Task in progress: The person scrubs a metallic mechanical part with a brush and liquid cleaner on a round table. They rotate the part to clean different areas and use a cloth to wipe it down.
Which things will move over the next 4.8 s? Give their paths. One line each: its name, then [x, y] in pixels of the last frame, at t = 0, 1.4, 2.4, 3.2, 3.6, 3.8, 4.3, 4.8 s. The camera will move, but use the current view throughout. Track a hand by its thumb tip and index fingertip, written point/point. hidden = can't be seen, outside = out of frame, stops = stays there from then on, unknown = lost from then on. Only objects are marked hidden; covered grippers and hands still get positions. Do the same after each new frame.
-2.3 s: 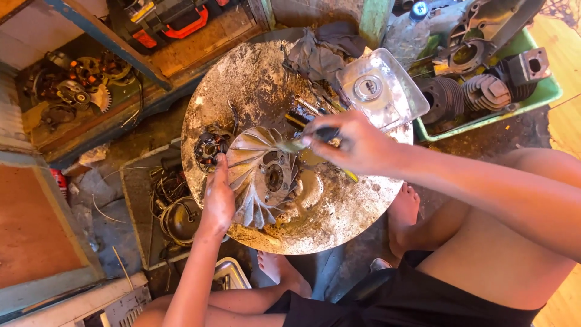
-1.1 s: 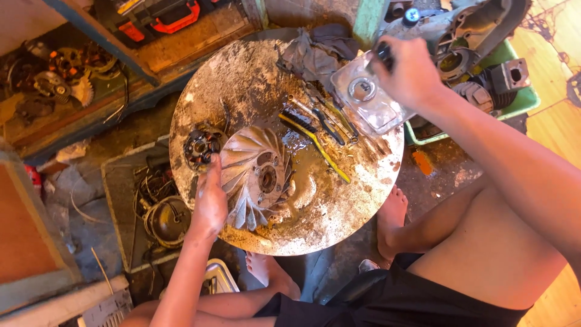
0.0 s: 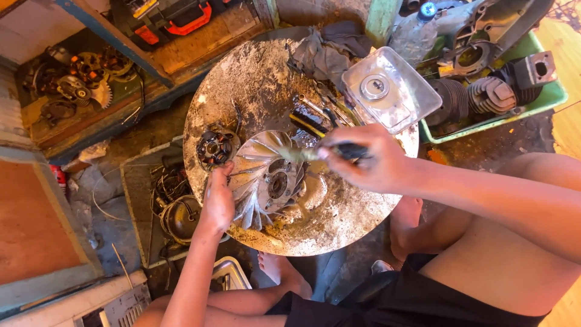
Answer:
black-handled paintbrush: [325, 153] [407, 52] [392, 66] [322, 144] [320, 149] [322, 148] [322, 157] [322, 135]
left hand: [220, 174]/[233, 165] [215, 196]/[221, 167] [216, 196]/[226, 167] [216, 181]/[225, 168] [213, 183]/[220, 170] [214, 184]/[222, 170] [213, 176]/[223, 166] [214, 176]/[222, 170]
right hand: [326, 156]/[320, 157] [399, 53]/[401, 56] [387, 74]/[393, 65] [318, 149]/[318, 151] [315, 155]/[313, 159] [312, 155]/[310, 159] [320, 160]/[315, 163] [319, 133]/[312, 138]

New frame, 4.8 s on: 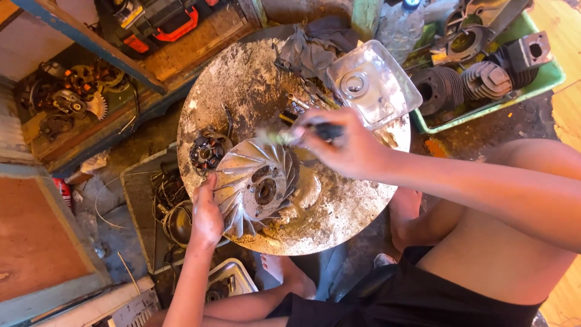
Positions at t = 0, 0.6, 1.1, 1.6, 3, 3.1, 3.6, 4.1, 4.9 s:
finned metal flywheel: [254, 186] [253, 187] [252, 187] [243, 203] [249, 184] [252, 182] [245, 187] [237, 187] [234, 198]
black-handled paintbrush: [304, 134] [305, 140] [371, 46] [366, 69] [289, 139] [279, 144] [286, 145] [288, 143] [383, 29]
left hand: [205, 182]/[215, 175] [204, 184]/[214, 175] [211, 215]/[210, 176] [186, 166]/[238, 171] [229, 189]/[244, 193] [233, 197]/[248, 201] [224, 209]/[227, 214] [185, 182]/[206, 171] [193, 198]/[193, 193]
right hand: [301, 132]/[295, 138] [300, 142]/[295, 146] [374, 32]/[372, 47] [358, 78]/[364, 81] [283, 146]/[278, 147] [281, 149]/[277, 149] [280, 150]/[277, 154] [284, 149]/[277, 150] [376, 28]/[372, 39]

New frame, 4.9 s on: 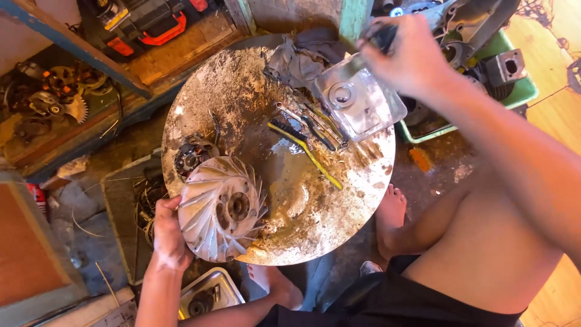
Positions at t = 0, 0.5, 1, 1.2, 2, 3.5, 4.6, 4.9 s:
finned metal flywheel: [221, 208] [231, 208] [233, 206] [225, 208] [234, 207] [225, 207] [224, 213] [219, 214]
black-handled paintbrush: [372, 47] [364, 70] [271, 172] [268, 165] [268, 168] [287, 128] [271, 146] [264, 186]
left hand: [179, 208]/[179, 203] [193, 203]/[200, 188] [191, 194]/[209, 193] [184, 194]/[199, 193] [190, 193]/[205, 191] [182, 195]/[197, 184] [175, 204]/[190, 189] [165, 186]/[195, 188]
right hand: [365, 46]/[362, 56] [359, 78]/[362, 56] [263, 181]/[259, 181] [264, 173]/[262, 174] [262, 172]/[262, 178] [281, 130]/[282, 134] [264, 150]/[262, 151] [263, 195]/[262, 197]

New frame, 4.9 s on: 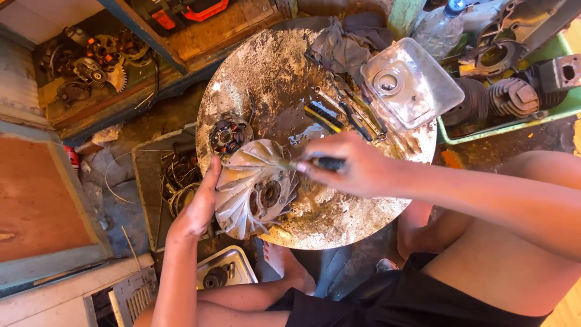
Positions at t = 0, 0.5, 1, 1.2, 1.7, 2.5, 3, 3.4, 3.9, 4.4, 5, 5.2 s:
finned metal flywheel: [256, 188] [260, 192] [263, 188] [264, 185] [261, 156] [262, 158] [252, 165] [251, 166] [253, 171] [255, 170] [250, 169] [237, 158]
black-handled paintbrush: [309, 163] [322, 148] [315, 167] [318, 150] [314, 141] [438, 44] [420, 56] [448, 46] [420, 56] [471, 28] [441, 54] [433, 59]
left hand: [211, 153]/[233, 161] [225, 169]/[236, 175] [238, 149]/[244, 177] [244, 152]/[245, 178] [248, 154]/[250, 159] [238, 175]/[245, 159] [221, 147]/[228, 155] [210, 140]/[214, 147] [220, 161]/[233, 162] [231, 155]/[243, 154] [223, 157]/[238, 155] [203, 153]/[216, 151]
right hand: [307, 172]/[305, 174] [320, 151]/[322, 157] [309, 170]/[309, 174] [314, 155]/[311, 157] [310, 149]/[306, 150] [432, 39]/[438, 47] [415, 62]/[418, 62] [440, 21]/[443, 50] [409, 57]/[425, 73] [462, 6]/[449, 7] [435, 78]/[451, 72] [432, 81]/[452, 77]

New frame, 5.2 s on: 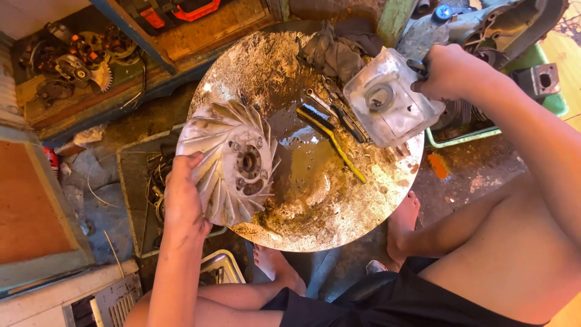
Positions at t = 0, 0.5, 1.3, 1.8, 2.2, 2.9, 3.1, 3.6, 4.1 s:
finned metal flywheel: [227, 162] [221, 160] [234, 162] [258, 182] [257, 178] [260, 183] [257, 180] stops
black-handled paintbrush: [418, 67] [446, 61] [300, 154] [319, 130] [299, 186] [302, 143] [309, 146] [293, 155] [297, 131]
clear plastic container: [393, 98] [402, 86] [282, 187] stops
left hand: [192, 156]/[206, 154] [184, 153]/[201, 158] [209, 150]/[230, 156] [237, 181]/[261, 183] [232, 165]/[247, 173] [255, 167]/[274, 177] [230, 178]/[243, 179] [231, 170]/[244, 175] [221, 182]/[238, 179]
right hand: [416, 89]/[435, 85] [422, 83]/[438, 75] [293, 172]/[302, 179] [300, 128]/[321, 151] [296, 193]/[291, 190] [298, 147]/[303, 155] [301, 150]/[305, 157] [288, 161]/[289, 163] [289, 134]/[287, 140]

